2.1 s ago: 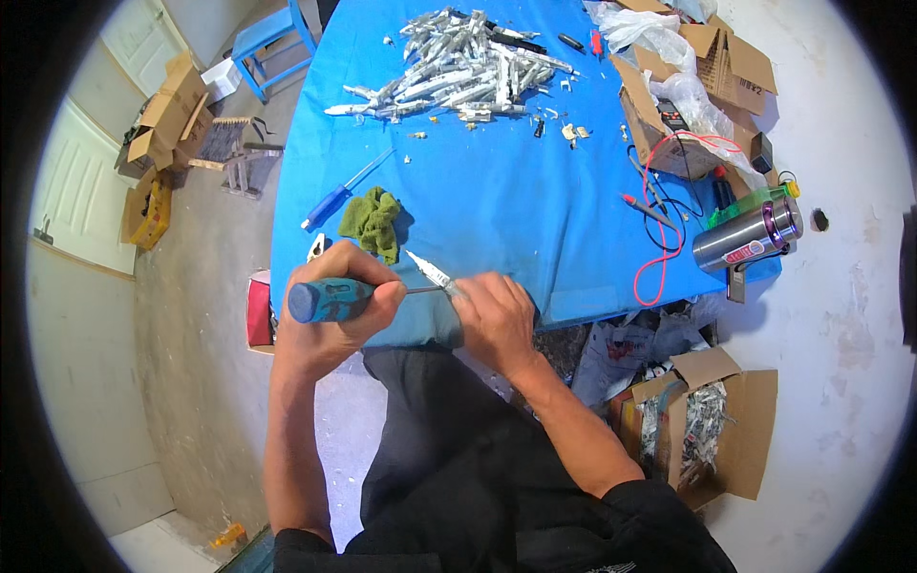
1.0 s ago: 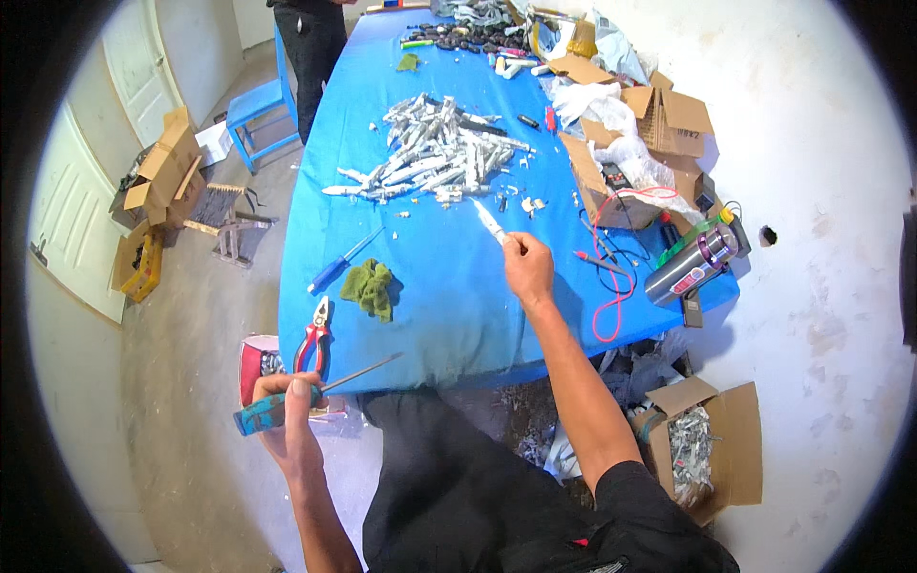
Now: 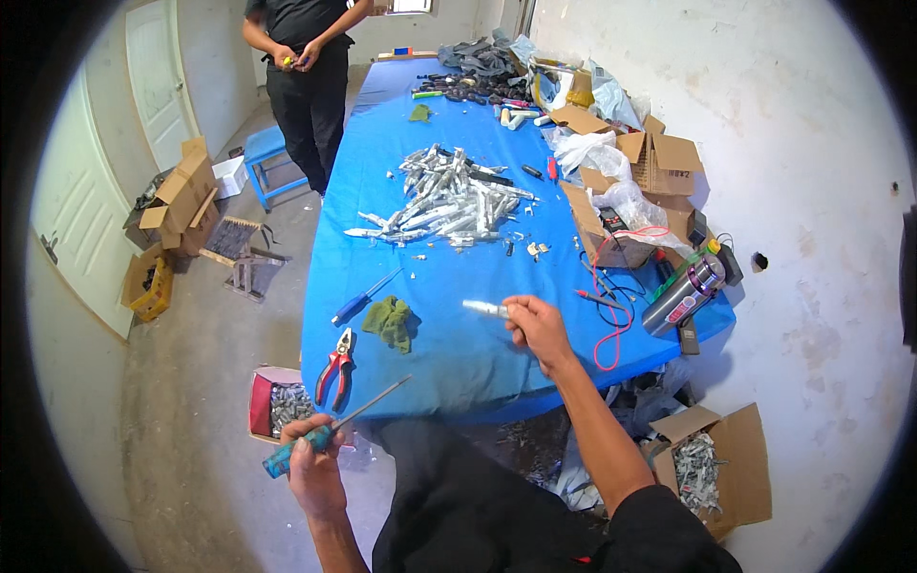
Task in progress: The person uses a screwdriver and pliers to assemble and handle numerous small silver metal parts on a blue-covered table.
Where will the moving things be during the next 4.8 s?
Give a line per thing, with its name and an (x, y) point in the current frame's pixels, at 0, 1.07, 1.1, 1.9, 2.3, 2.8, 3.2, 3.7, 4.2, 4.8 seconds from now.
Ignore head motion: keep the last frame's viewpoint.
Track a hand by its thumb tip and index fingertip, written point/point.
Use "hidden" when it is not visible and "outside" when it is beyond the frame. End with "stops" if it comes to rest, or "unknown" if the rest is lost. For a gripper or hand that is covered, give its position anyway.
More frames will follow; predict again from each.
teal-handled screwdriver: (324, 434) (321, 403) (318, 393) (367, 405) (364, 421) (360, 422) (358, 424) (341, 430) (342, 431) (353, 430)
slim silver metal part: (496, 309) (507, 435) (506, 440) (511, 395) (485, 396) (501, 390) (481, 374) (462, 362) (472, 366) (496, 399)
left hand: (295, 439)/(302, 423) (308, 410)/(308, 388) (305, 399)/(304, 376) (352, 406)/(355, 390) (347, 421)/(350, 406) (345, 426)/(348, 409) (342, 427)/(345, 411) (327, 434)/(328, 417) (327, 433)/(328, 419) (332, 440)/(337, 413)
right hand: (510, 306)/(502, 308) (516, 384)/(496, 414) (514, 388)/(494, 419) (500, 397)/(500, 374) (484, 403)/(489, 392) (487, 396)/(492, 388) (480, 378)/(479, 366) (462, 362)/(457, 354) (468, 371)/(461, 356) (482, 385)/(471, 372)

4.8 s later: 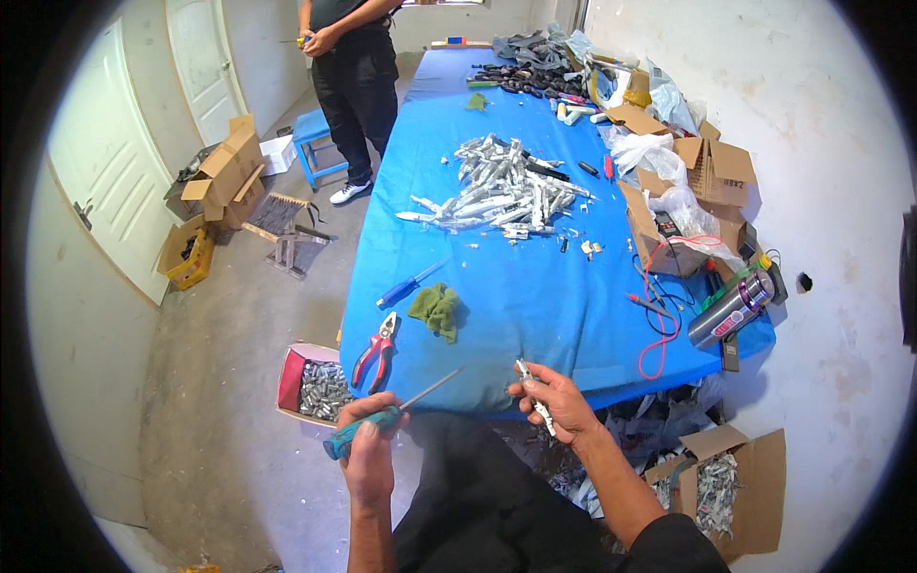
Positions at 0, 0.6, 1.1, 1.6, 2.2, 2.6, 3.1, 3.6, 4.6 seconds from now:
teal-handled screwdriver: (388, 417) (408, 421) (426, 437) (440, 448) (447, 460) (448, 480) (448, 502) (455, 507) (461, 500)
slim silver metal part: (536, 397) (519, 421) (523, 408) (529, 404) (530, 401) (530, 400) (518, 404) stops
left hand: (366, 425)/(373, 399) (394, 431)/(404, 406) (408, 456)/(412, 425) (420, 471)/(421, 438) (436, 484)/(429, 453) (442, 508)/(430, 473) (445, 521)/(441, 494) (452, 522)/(451, 498) (460, 515)/(456, 489)
right hand: (524, 382)/(514, 367) (515, 404)/(500, 394) (521, 411)/(507, 392) (525, 415)/(514, 391) (522, 419)/(514, 386) (526, 407)/(517, 385) (516, 419)/(507, 392) (514, 429)/(508, 395) (516, 424)/(514, 392)

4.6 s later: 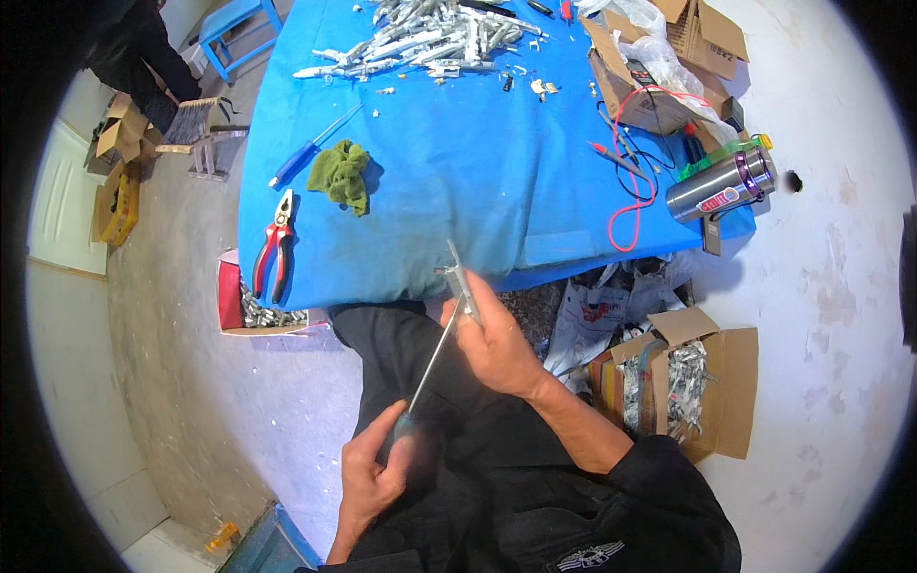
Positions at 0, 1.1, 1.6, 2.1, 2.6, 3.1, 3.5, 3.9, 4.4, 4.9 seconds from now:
teal-handled screwdriver: (405, 418) (406, 418) (399, 418) (403, 413) (409, 413) (410, 404) (406, 409) (409, 411) (413, 407) (407, 395)
left hand: (407, 438)/(398, 404) (409, 434)/(406, 402) (402, 436)/(404, 408) (408, 430)/(400, 398) (415, 430)/(411, 403) (414, 425)/(406, 393) (412, 425)/(402, 395) (412, 426)/(408, 399) (419, 422)/(413, 395) (412, 418)/(401, 388)
right hand: (459, 317)/(453, 273) (460, 321)/(461, 278) (461, 325)/(461, 279) (460, 328)/(463, 281) (458, 322)/(458, 279) (461, 318)/(460, 278) (460, 317)/(457, 279) (459, 318)/(456, 276) (458, 316)/(455, 282) (456, 311)/(449, 293)

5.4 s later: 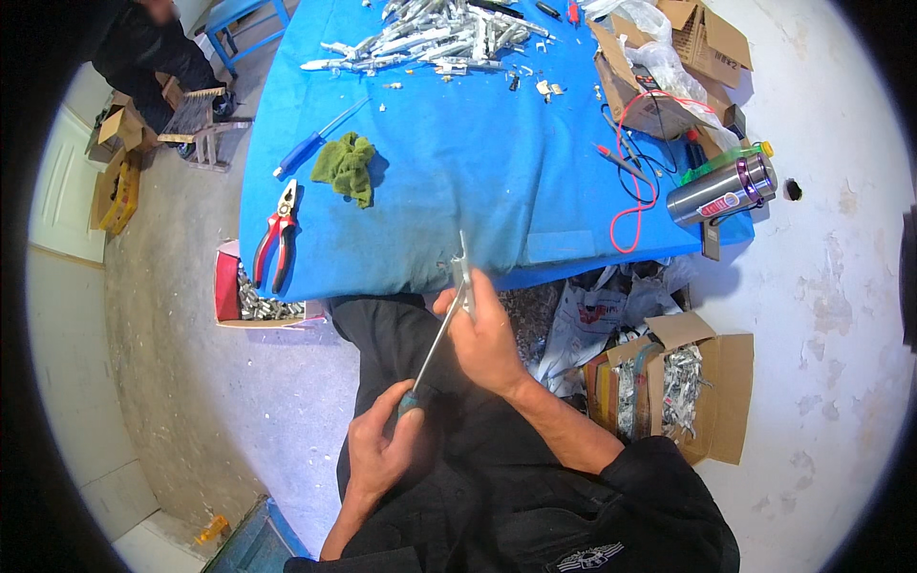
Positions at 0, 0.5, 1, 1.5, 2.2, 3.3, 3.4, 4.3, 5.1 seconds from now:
slim silver metal part: (464, 281) (468, 282) (465, 282) (459, 298) (469, 296) stops
right hand: (458, 309)/(454, 267) (456, 306)/(452, 279) (454, 308)/(450, 272) (456, 307)/(438, 289) (481, 280)/(447, 272) (477, 278)/(447, 273) (481, 279)/(452, 277) (479, 274)/(450, 286) (478, 275)/(450, 290)

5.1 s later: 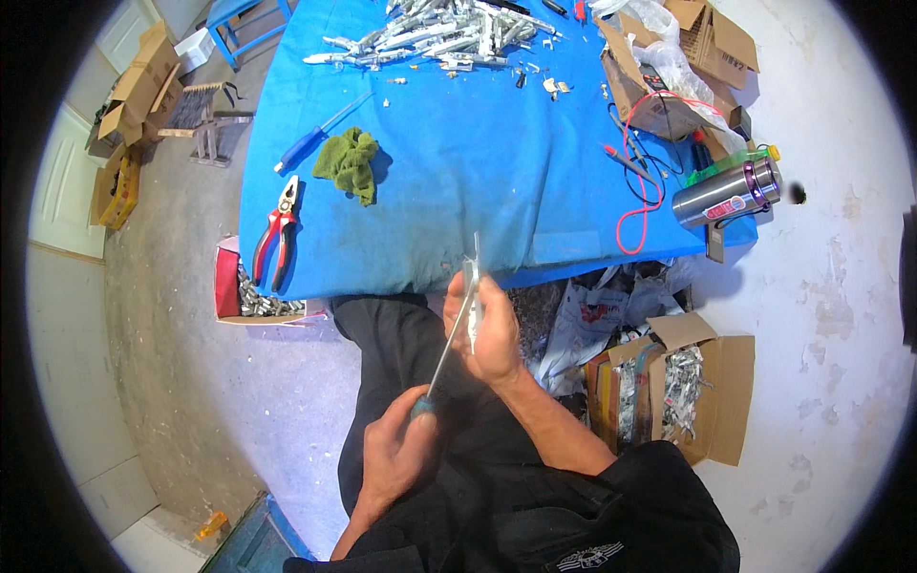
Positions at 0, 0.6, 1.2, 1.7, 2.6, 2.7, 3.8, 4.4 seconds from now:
teal-handled screwdriver: (424, 403) (428, 395) (421, 391) (416, 401) (431, 391) (431, 391) (373, 379) (351, 373)
slim silver metal part: (474, 298) (473, 292) (475, 298) (474, 301) (473, 297) (474, 296) (446, 308) (444, 301)
left hand: (428, 415)/(428, 389) (431, 409)/(423, 381) (421, 409)/(413, 378) (420, 417)/(419, 390) (438, 407)/(426, 376) (437, 407)/(425, 376) (376, 400)/(368, 367) (347, 398)/(343, 365)
right hand: (483, 274)/(454, 290) (481, 277)/(455, 288) (483, 282)/(456, 292) (482, 279)/(454, 294) (487, 277)/(457, 288) (487, 277)/(458, 288) (449, 326)/(450, 318) (464, 324)/(472, 308)

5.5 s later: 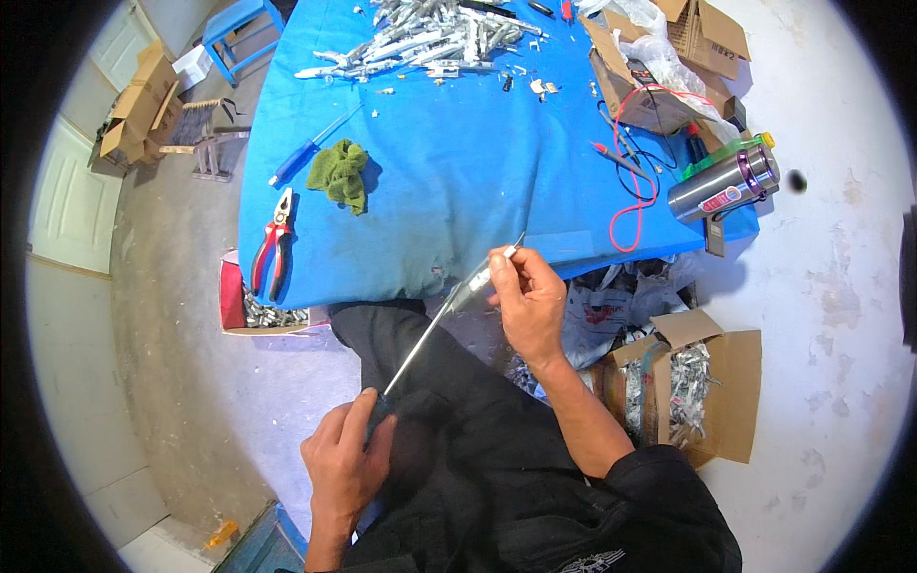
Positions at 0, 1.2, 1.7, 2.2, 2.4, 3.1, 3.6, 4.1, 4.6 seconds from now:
teal-handled screwdriver: (381, 403) (416, 372) (404, 354) (408, 353) (409, 352) (381, 357) (387, 362) (406, 354) (389, 361)
slim silver metal part: (481, 276) (486, 244) (449, 213) (462, 216) (467, 215) (469, 231) (455, 238) (447, 249) (465, 252)
left hand: (387, 423)/(370, 394) (419, 402)/(406, 366) (408, 378)/(392, 347) (409, 376)/(394, 346) (409, 377)/(395, 347) (385, 377)/(374, 347) (390, 384)/(378, 356) (413, 379)/(395, 350) (392, 382)/(380, 350)
right hand: (492, 260)/(488, 262) (473, 245)/(480, 238) (467, 245)/(462, 204) (474, 247)/(480, 208) (479, 249)/(489, 214) (484, 260)/(478, 242) (472, 265)/(468, 247) (457, 275)/(470, 261) (465, 281)/(473, 295)

